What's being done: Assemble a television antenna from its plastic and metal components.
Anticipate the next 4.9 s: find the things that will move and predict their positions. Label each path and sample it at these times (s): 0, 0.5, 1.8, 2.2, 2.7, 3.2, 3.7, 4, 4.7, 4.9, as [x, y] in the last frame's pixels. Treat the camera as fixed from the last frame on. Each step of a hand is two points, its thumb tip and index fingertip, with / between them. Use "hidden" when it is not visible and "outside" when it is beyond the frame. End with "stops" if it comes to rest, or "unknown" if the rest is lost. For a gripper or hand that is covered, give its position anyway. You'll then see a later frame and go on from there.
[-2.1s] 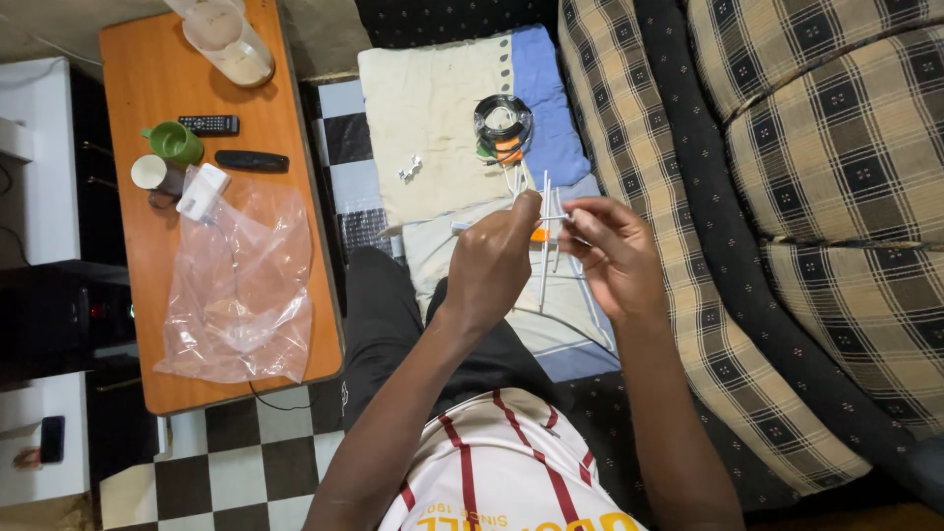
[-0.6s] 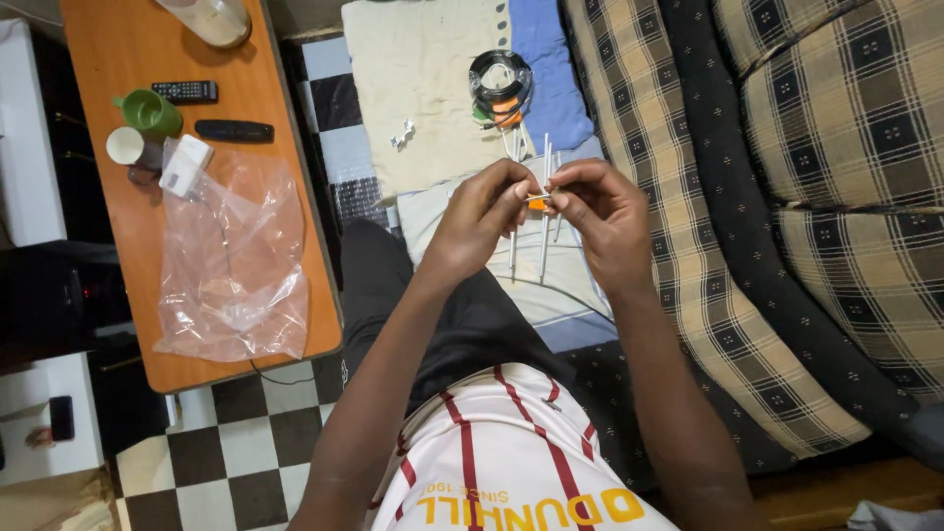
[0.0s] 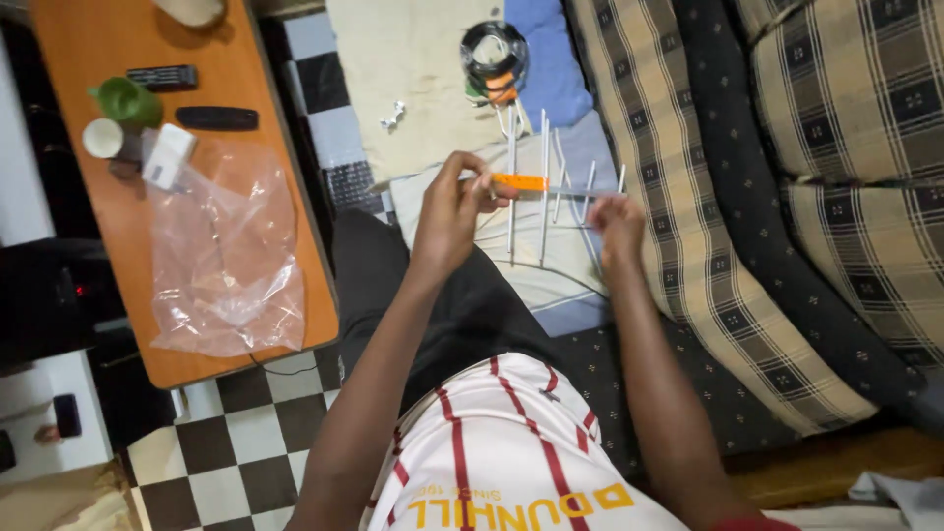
TV antenna with orange brackets and metal rods: [528, 183] [528, 183] [553, 187] [596, 87] [647, 53] [658, 55] [592, 73] stops
small metal bolt: [488, 189] [516, 239] [536, 203] [565, 170] [583, 150] [596, 146] [547, 148] [542, 154] [557, 146] [558, 143]
left hand: [487, 174]/[490, 177] [506, 221]/[506, 218] [516, 206]/[514, 194] [546, 155]/[544, 135] [571, 158]/[566, 118] [566, 150]/[563, 100] [528, 156]/[524, 110] [520, 159]/[522, 107] [524, 149]/[522, 101] [521, 143]/[525, 94]
right hand: [602, 209]/[600, 205] [536, 247]/[527, 246] [535, 207]/[540, 205] [562, 173]/[568, 165] [589, 162]/[598, 151] [596, 161]/[606, 149] [551, 160]/[549, 157] [550, 159]/[547, 155] [559, 150]/[555, 147] [560, 149]/[560, 142]

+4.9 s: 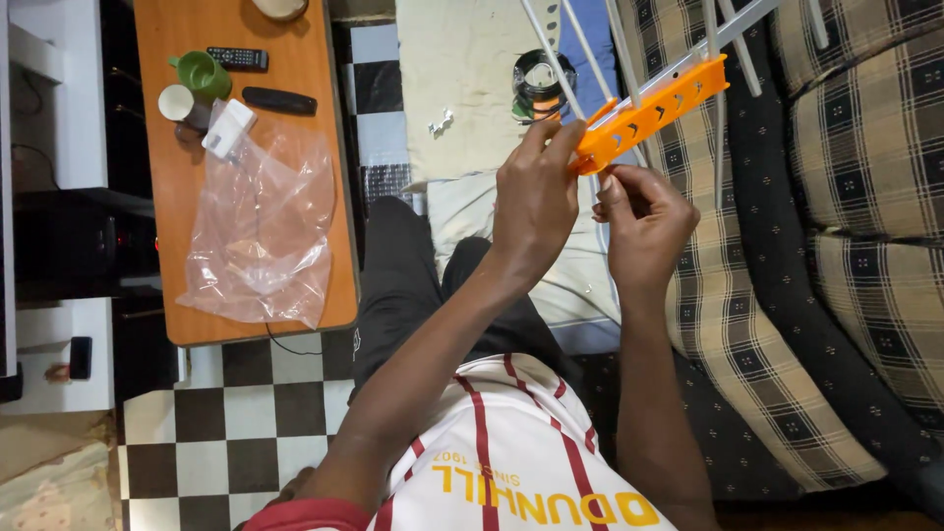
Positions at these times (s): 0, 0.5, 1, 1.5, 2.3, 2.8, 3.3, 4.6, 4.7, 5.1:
TV antenna with orange brackets and metal rods: [656, 109] [653, 104] [668, 93] [650, 78] [646, 67] [674, 55] [689, 43] [603, 65] [609, 68] [608, 72]
small metal bolt: [605, 171] [603, 170] [603, 160] [603, 150] [600, 139] hidden hidden [601, 130] stops
left hand: [568, 167]/[580, 121] [564, 165]/[584, 117] [574, 164]/[585, 110] [566, 146]/[573, 103] [560, 139]/[568, 95] [574, 144]/[570, 94] [593, 157]/[587, 90] [565, 99]/[569, 92] [571, 98]/[574, 93] [578, 93]/[565, 88]
right hand: [606, 176]/[606, 170] [600, 178]/[600, 170] [609, 174]/[603, 168] [602, 156]/[601, 152] [599, 149]/[601, 140] [607, 152]/[607, 145] [620, 153]/[619, 136] [611, 130]/[607, 123] stops

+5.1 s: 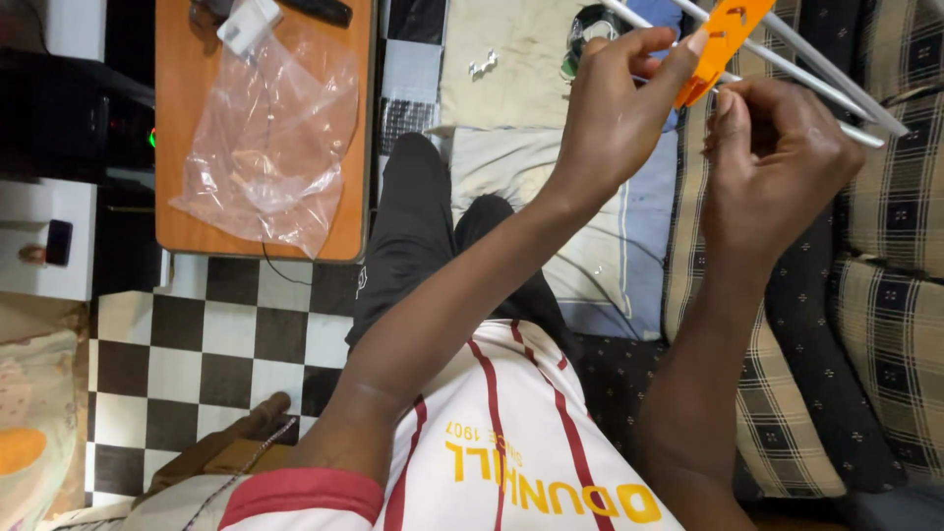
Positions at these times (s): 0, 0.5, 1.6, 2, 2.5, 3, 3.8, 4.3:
TV antenna with orange brackets and metal rods: [730, 30] [731, 25] outside outside outside [820, 28] [771, 13] [843, 33]
left hand: [691, 46]/[669, 41] [695, 46]/[682, 77] [669, 21]/[681, 34] [676, 16]/[671, 46] [748, 118]/[746, 36] [720, 152]/[729, 66] [724, 143]/[724, 72] [713, 142]/[706, 84]
right hand: [731, 92]/[722, 90] [728, 91]/[720, 87] [735, 84]/[733, 63] [725, 72]/[731, 74] [752, 122]/[767, 114] [771, 123]/[767, 99] [740, 132]/[737, 104] [743, 131]/[720, 101]

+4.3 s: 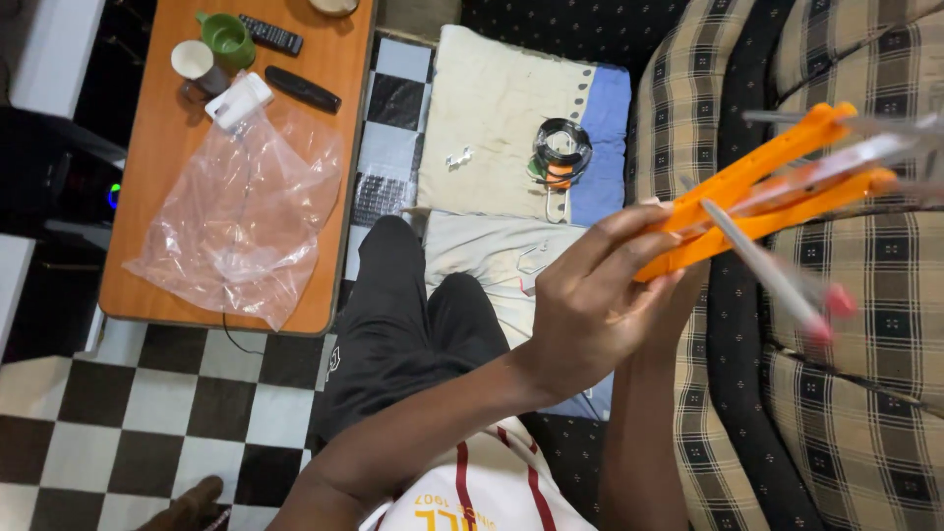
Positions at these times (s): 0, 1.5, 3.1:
TV antenna with orange brackets and metal rods: [760, 192] [613, 204] [565, 251]
left hand: [676, 275]/[669, 233] [576, 255]/[581, 198] [502, 297]/[522, 278]
right hand: [689, 248]/[668, 222] [627, 241]/[635, 230] [849, 273]/[815, 265]

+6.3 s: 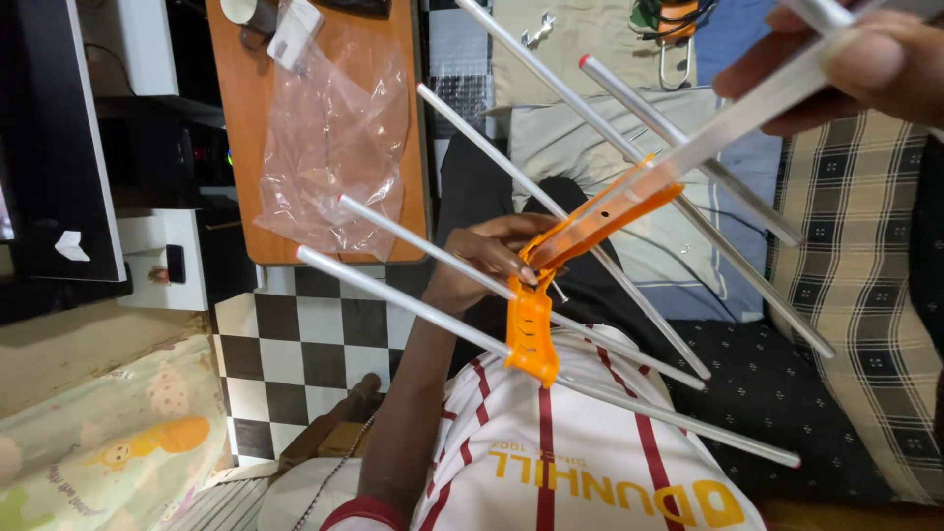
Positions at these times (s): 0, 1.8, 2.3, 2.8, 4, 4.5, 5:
TV antenna with orange brackets and metal rods: [575, 243] [589, 234] [583, 205] [597, 206] [598, 189] [592, 175] [621, 140]
small metal bolt: [559, 291] [589, 268] [591, 239] [596, 237] [602, 233] [594, 219] hidden
left hand: [518, 284]/[523, 274] [537, 279]/[545, 245] [554, 252]/[548, 211] [555, 249]/[550, 212] [549, 237]/[547, 204] [561, 230]/[548, 185] [581, 219]/[577, 186]

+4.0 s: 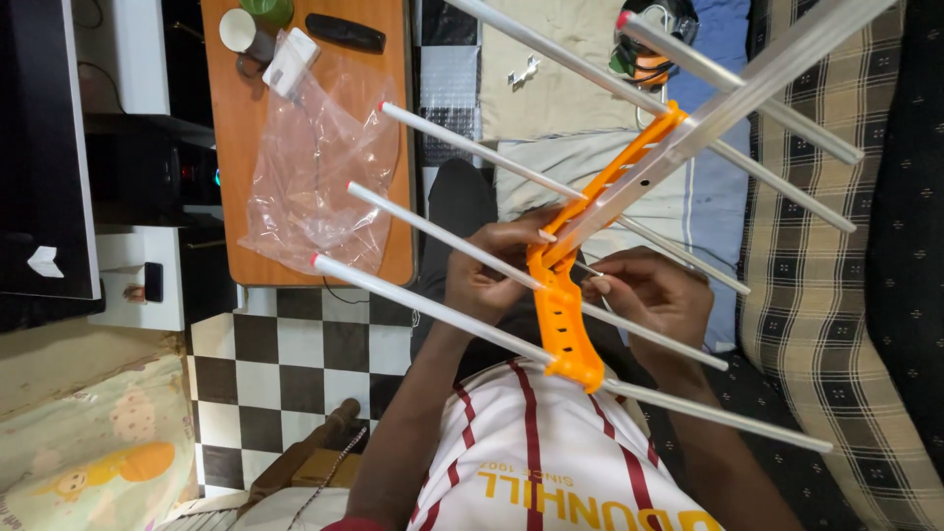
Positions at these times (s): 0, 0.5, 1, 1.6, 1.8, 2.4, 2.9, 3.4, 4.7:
TV antenna with orange brackets and metal rods: [587, 229] [582, 216] [608, 186] [629, 195] [648, 202] [651, 209] [663, 216] [679, 217] [667, 207]
left hand: [540, 272]/[540, 241] [553, 265]/[541, 223] [570, 255]/[567, 225] [603, 273]/[584, 227] [607, 283]/[590, 232] [615, 294]/[587, 245] [612, 292]/[599, 248] [617, 305]/[602, 261] [604, 289]/[600, 248]
right hand: [601, 281]/[604, 267] [602, 268]/[601, 259] [615, 252]/[598, 258] [649, 249]/[619, 245] [658, 249]/[611, 239] [654, 246]/[623, 242] [668, 250]/[627, 251] [673, 244]/[624, 247] [658, 253]/[623, 265]

